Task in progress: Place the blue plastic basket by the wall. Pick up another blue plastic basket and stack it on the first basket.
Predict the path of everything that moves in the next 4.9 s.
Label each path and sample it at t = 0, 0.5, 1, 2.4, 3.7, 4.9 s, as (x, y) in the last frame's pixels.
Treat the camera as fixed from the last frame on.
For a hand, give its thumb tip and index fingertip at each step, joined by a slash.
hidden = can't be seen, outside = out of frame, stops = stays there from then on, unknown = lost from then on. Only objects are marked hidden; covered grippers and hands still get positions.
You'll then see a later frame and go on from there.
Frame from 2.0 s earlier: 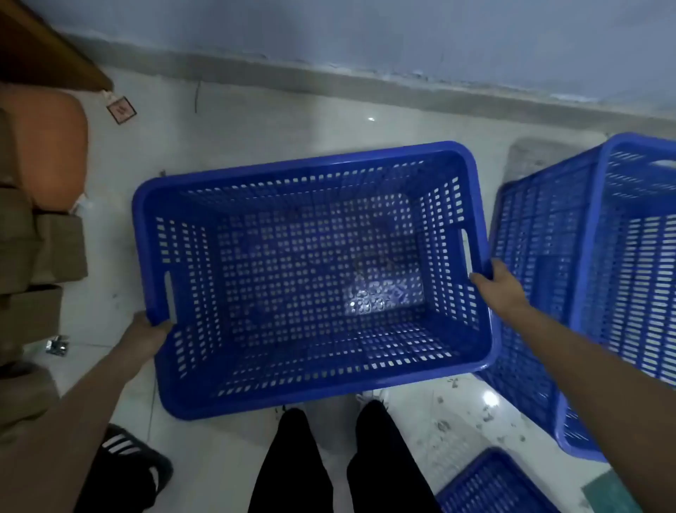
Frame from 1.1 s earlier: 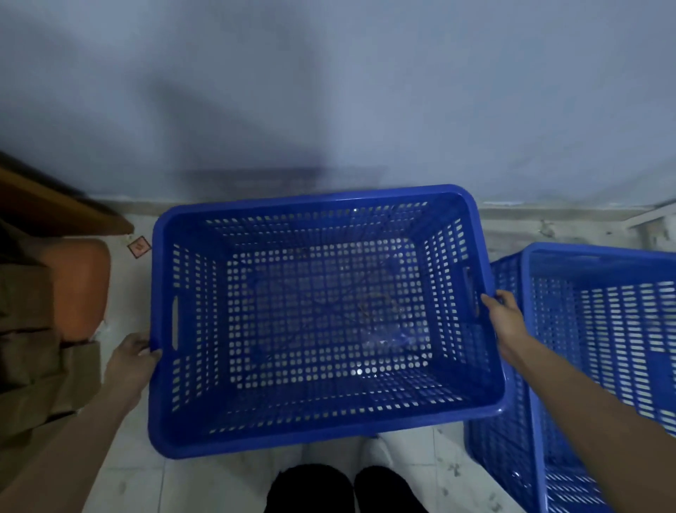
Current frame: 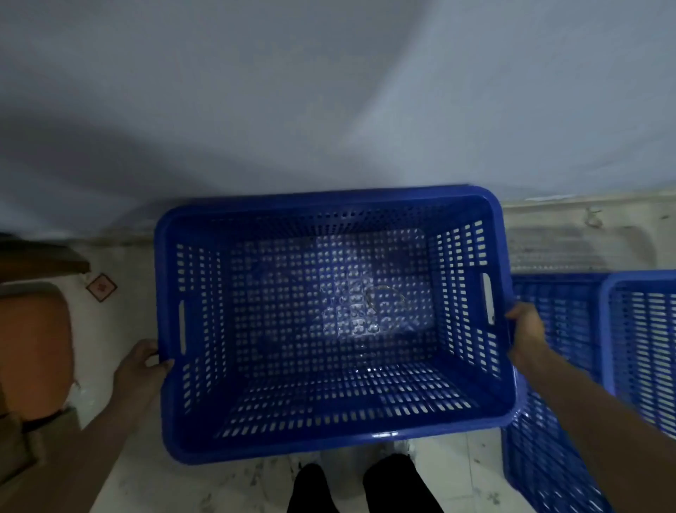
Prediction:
dark blue plastic basket: (336, 315) (331, 316) (305, 282) (305, 282) (305, 282) hidden
lighter blue plastic basket: (607, 370) (607, 370) (607, 370) (572, 365) outside (430, 370)
left hand: (172, 359)/(169, 349) (213, 323)/(195, 326) (469, 322)/(445, 307) (571, 389)/(552, 381) outside outside
right hand: (504, 319)/(493, 306) (497, 296)/(520, 293) (668, 383)/(669, 359) outside outside unknown

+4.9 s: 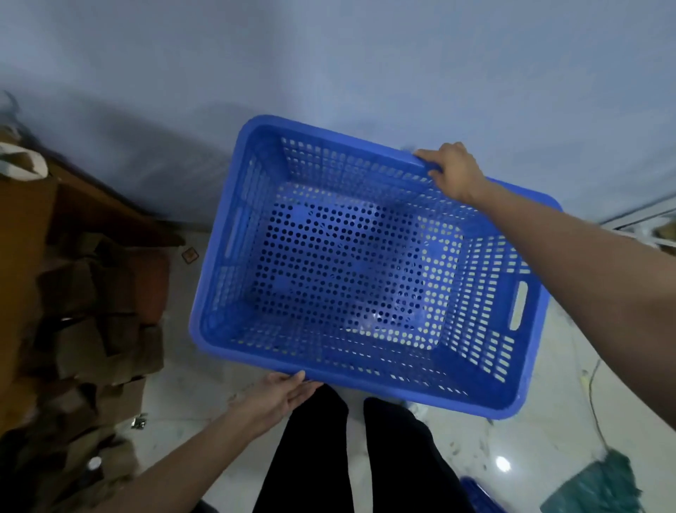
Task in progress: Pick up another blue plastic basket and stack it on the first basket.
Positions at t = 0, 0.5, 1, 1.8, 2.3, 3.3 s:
lighter blue plastic basket: (364, 267) (328, 254) (328, 249) (333, 246) stops
left hand: (305, 377)/(315, 372) (292, 359)/(298, 354) (288, 347)/(294, 340) (217, 257)/(198, 265) (212, 257)/(205, 255) (208, 258)/(197, 258)
right hand: (436, 169)/(420, 149) (376, 166)/(361, 155) (370, 168)/(350, 159) (452, 254)/(473, 242) (460, 256)/(464, 248) (462, 248)/(472, 243)

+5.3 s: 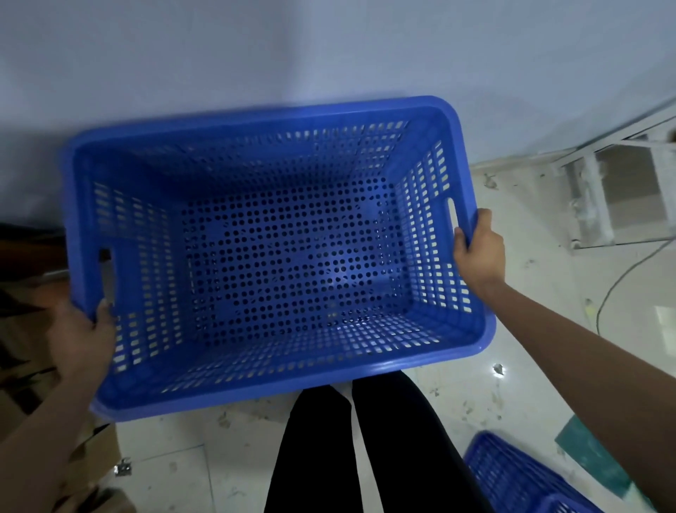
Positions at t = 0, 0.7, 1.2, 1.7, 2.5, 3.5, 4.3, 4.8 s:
lighter blue plastic basket: (287, 256) (288, 264) (289, 259) (289, 249) (292, 249) (296, 256) (311, 173) (311, 173)
left hand: (104, 301)/(82, 301) (278, 359)/(264, 381) (162, 377)/(153, 395) (170, 378)/(160, 400) (94, 209)/(74, 228) (125, 174)/(56, 145) (190, 184)/(171, 149) (570, 204)/(559, 145)
right hand: (463, 231)/(474, 226) (325, 353)/(343, 356) (425, 329)/(443, 339) (432, 319)/(447, 326) (449, 145)/(465, 138) (402, 145)/(425, 88) (473, 240)/(507, 192) outside

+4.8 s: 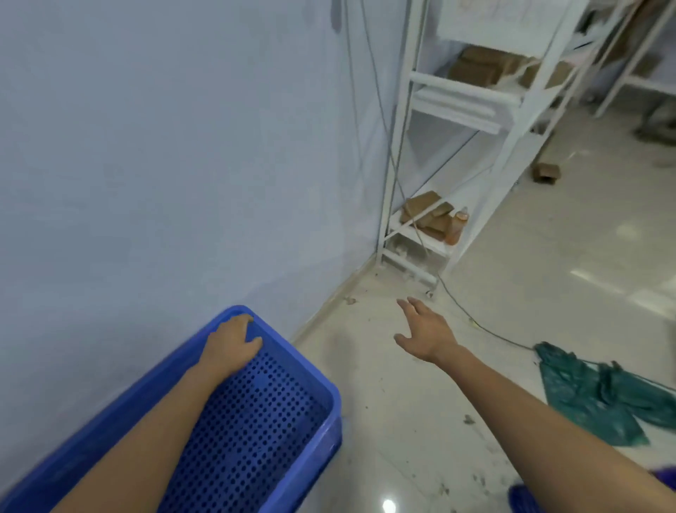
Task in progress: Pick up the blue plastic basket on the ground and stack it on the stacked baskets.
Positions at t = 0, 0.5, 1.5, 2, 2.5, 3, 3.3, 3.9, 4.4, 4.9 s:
dark blue plastic basket: (528, 499) (528, 499) (528, 499) outside outside outside outside (638, 487) (457, 384) (296, 353)
left hand: (261, 338)/(251, 318) (538, 360)/(515, 333) outside outside outside outside outside outside outside outside
right hand: (395, 335)/(401, 298) outside outside outside outside outside outside outside (570, 237)/(550, 216) (217, 197)/(202, 184)

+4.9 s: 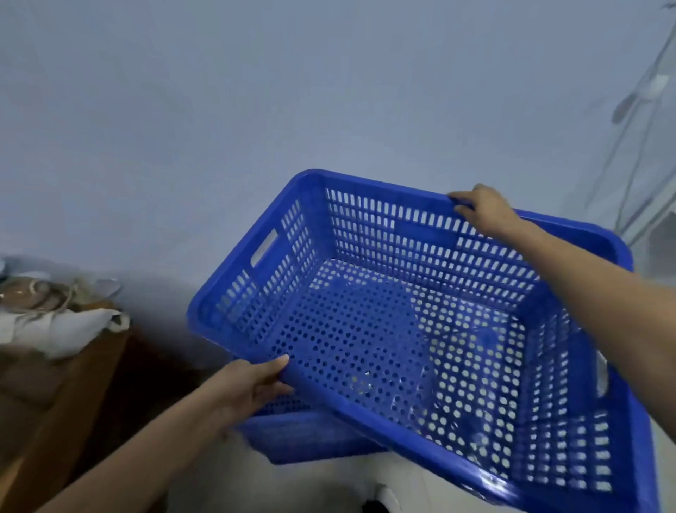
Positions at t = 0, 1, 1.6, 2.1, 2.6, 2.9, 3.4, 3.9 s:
dark blue plastic basket: (417, 344) (331, 325) (320, 315) (315, 316) (313, 316) (314, 314) (316, 320) (309, 317)
left hand: (291, 363)/(297, 363) (270, 357)/(269, 353) (193, 297)/(175, 314) (200, 312)/(191, 316) (197, 317)/(188, 319) (198, 314)/(185, 318) (198, 318)/(192, 325) (186, 319)/(175, 327)
right hand: (458, 207)/(452, 196) (333, 223)/(324, 217) (403, 248)/(415, 228) (434, 271)/(443, 274) (432, 270)/(441, 271) (431, 268)/(440, 268) (439, 268)/(446, 270) (430, 269)/(437, 271)

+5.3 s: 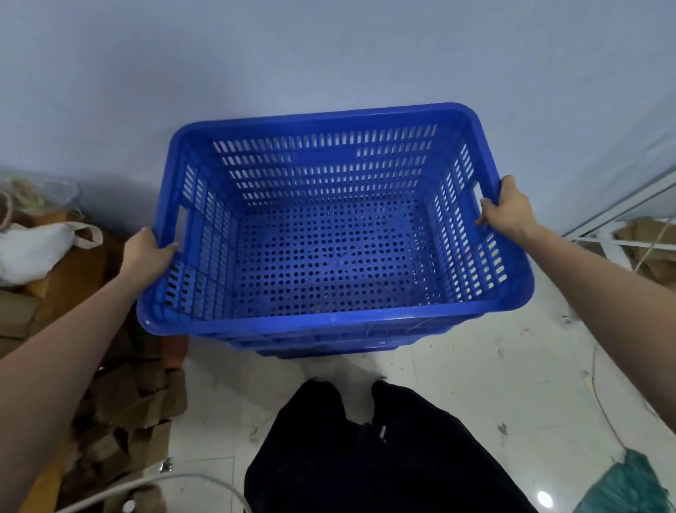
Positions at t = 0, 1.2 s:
left hand: (178, 242)/(164, 245) (310, 289)/(298, 305)
right hand: (487, 202)/(495, 197) (325, 287)/(342, 304)

